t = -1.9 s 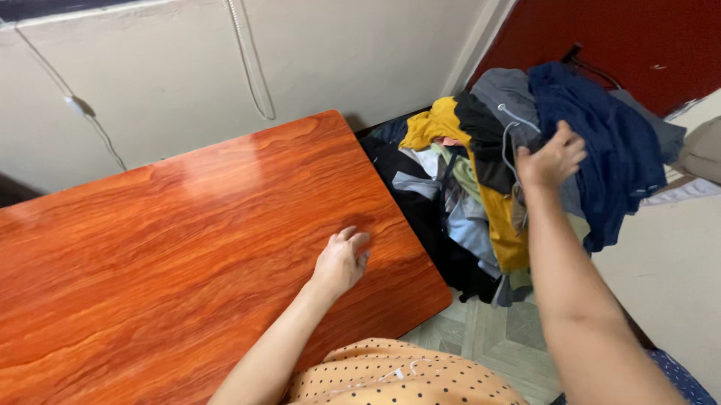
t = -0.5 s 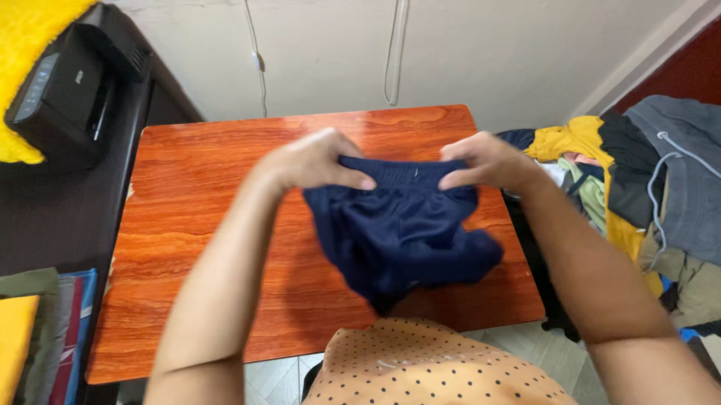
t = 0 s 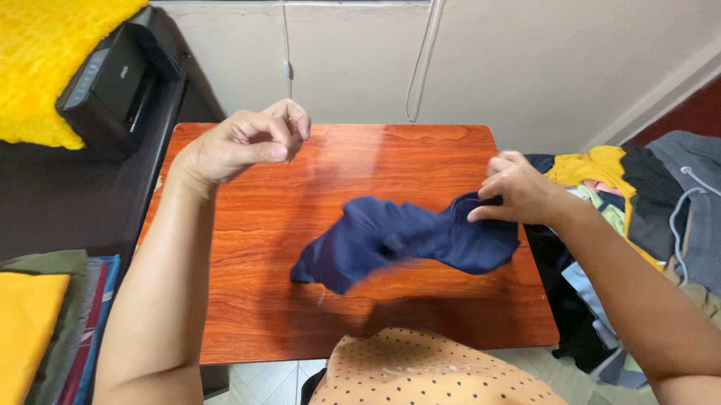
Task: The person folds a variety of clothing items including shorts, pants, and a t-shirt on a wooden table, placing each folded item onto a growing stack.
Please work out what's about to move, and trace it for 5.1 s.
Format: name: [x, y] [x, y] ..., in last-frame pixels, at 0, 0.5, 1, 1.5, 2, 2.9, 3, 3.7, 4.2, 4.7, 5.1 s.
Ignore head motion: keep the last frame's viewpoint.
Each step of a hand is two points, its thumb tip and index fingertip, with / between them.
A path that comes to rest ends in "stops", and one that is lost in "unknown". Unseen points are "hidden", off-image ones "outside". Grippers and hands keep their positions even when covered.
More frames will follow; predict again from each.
navy blue shorts: [406, 236] [437, 236] [386, 223] [413, 223] [416, 210] [442, 218] [445, 220] [409, 217] [408, 215] [403, 236] [393, 236]
left hand: [289, 156]/[286, 161] [409, 234]/[425, 209] [312, 192]/[297, 192] [334, 199]/[313, 191] [379, 127]/[369, 148] [415, 197]/[420, 164] [405, 180]/[420, 156] [360, 278]/[399, 273] [368, 222]/[374, 229] [366, 247]/[338, 229] [357, 253]/[341, 246]
right hand: [479, 223]/[491, 205] [457, 172]/[472, 168] [492, 217]/[503, 198] [523, 195]/[526, 178] [467, 125]/[486, 122] [505, 193]/[506, 142] [502, 182]/[497, 144] [464, 278]/[464, 272] [456, 214]/[451, 211] [448, 234]/[469, 234] [427, 234]/[446, 225]

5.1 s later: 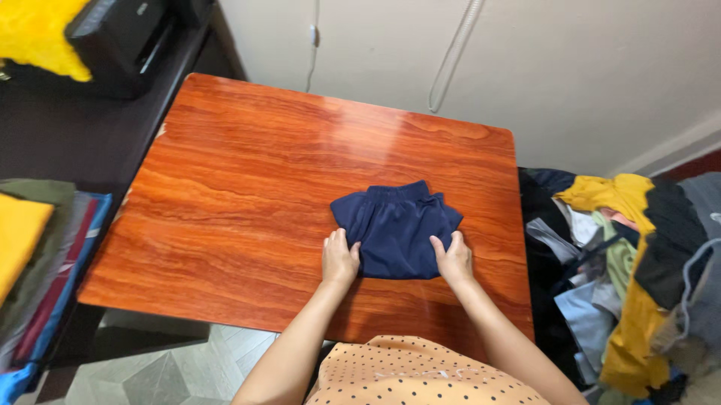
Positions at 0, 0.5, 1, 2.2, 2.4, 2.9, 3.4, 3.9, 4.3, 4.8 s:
navy blue shorts: [397, 233] [274, 228] outside [8, 253] stops
gray drawstring shorts: [705, 225] [705, 225] [705, 225] [705, 225] [705, 225] [705, 225] [705, 225] outside outside [460, 271]
left hand: [357, 242]/[343, 232] [214, 270]/[205, 233] outside [200, 208]/[180, 177] [301, 229]/[292, 198] [469, 276]/[477, 255] [471, 269]/[476, 251] [462, 267]/[467, 249] [523, 252]/[544, 202] [409, 245]/[432, 218]
right hand: [432, 237]/[453, 232] [309, 202]/[291, 205] [0, 164]/outside [309, 212]/[303, 204] [369, 227]/[365, 219] [606, 252]/[628, 247] outside outside [713, 229]/[698, 217] [571, 230]/[556, 218]

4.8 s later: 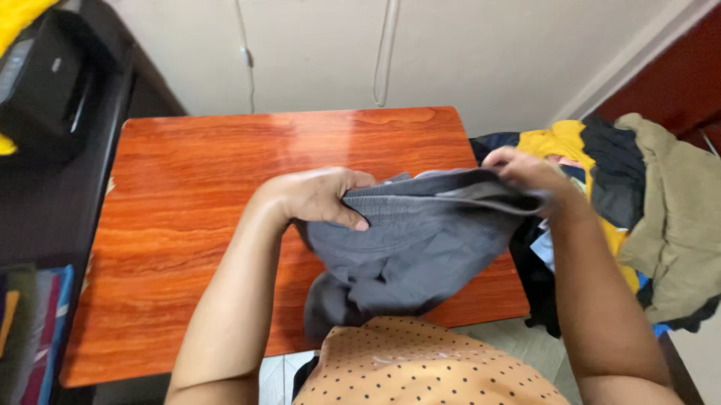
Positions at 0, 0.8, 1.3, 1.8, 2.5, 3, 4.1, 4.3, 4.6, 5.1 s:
gray drawstring shorts: [406, 242] [368, 249] [369, 200] [371, 215] [353, 161] [384, 159] [358, 197] [356, 197] [358, 209] [365, 246]
left hand: [358, 231]/[374, 200] [262, 228]/[269, 224] [202, 164]/[199, 168] [370, 92]/[370, 117] [340, 109]/[348, 78] [345, 79]/[341, 57] [326, 232]/[324, 223] [321, 233]/[314, 209] [329, 275]/[324, 253] [331, 303]/[332, 288]
right hand: [500, 179]/[487, 172] [441, 209]/[445, 191] [519, 129]/[523, 119] [396, 114]/[420, 93] [462, 103]/[455, 99] [458, 60]/[453, 47] [420, 213]/[421, 206] [414, 215]/[418, 194] [421, 262]/[418, 243] [444, 285]/[438, 270]

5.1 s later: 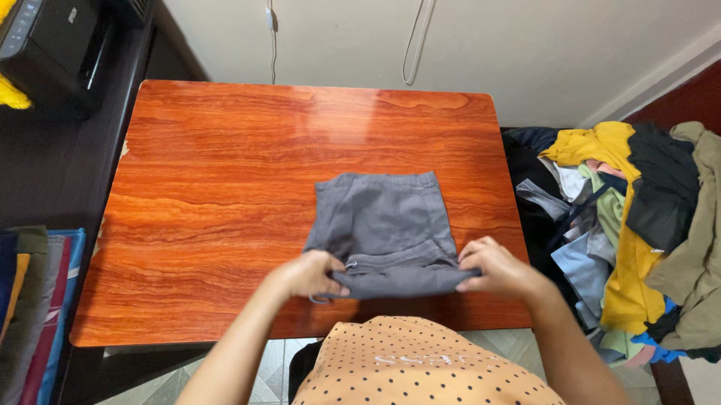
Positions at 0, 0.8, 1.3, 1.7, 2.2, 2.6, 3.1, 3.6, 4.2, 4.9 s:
gray drawstring shorts: [385, 236] [389, 211] [382, 216] [369, 219] [175, 285] hidden outside outside stops
left hand: [344, 289]/[347, 274] [341, 207]/[318, 191] [353, 212]/[315, 192] [341, 217]/[295, 196] [213, 263]/[182, 241] outside outside outside [81, 196]/[58, 180] [439, 225]/[442, 209]
right hand: [462, 284]/[458, 269] [423, 187]/[440, 172] [415, 211]/[447, 196] [412, 211]/[437, 207] [298, 210]/[293, 202] outside [7, 233]/outside [82, 218]/[54, 201] [257, 198]/[251, 185] [510, 214]/[510, 206]

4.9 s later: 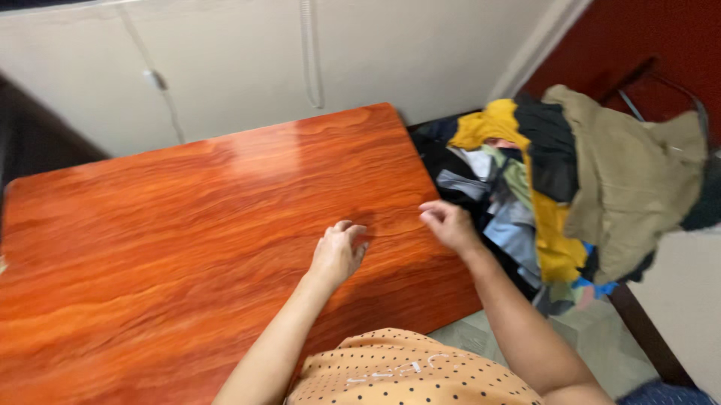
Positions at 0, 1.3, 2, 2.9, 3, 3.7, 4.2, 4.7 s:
khaki cargo shorts: [631, 180] [399, 250] [322, 284] [344, 208] [311, 190] [275, 215] [242, 359] [276, 307]
left hand: [363, 245]/[362, 229] [356, 245]/[353, 202] [339, 218]/[334, 208] [184, 224]/[173, 208] [116, 193]/[87, 163] [97, 195]/[70, 177] [22, 226]/[96, 244] [259, 163]/[275, 163]
right hand: [425, 213]/[424, 206] [359, 288]/[360, 283] [336, 228]/[332, 215] [473, 103]/[481, 94] [469, 95]/[480, 83] [411, 89]/[414, 78] [458, 286]/[412, 234] [319, 208]/[316, 197]

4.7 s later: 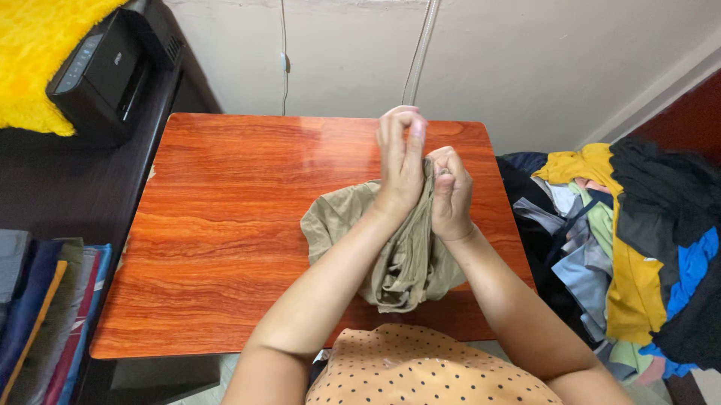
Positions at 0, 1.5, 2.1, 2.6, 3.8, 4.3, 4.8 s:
khaki cargo shorts: [394, 247] [441, 209] [471, 193] [385, 238] [394, 247] stops
left hand: [416, 127]/[422, 132] [406, 214]/[386, 198] [425, 216]/[418, 184] [314, 140]/[307, 110] [305, 272]/[288, 287] [317, 276]/[297, 282] [298, 281]/[280, 260]
right hand: [451, 176]/[436, 174] [511, 122]/[513, 137] [491, 151]/[506, 115] [491, 191]/[489, 189] [510, 264]/[519, 274] [500, 265]/[513, 274] [506, 272]/[530, 263]

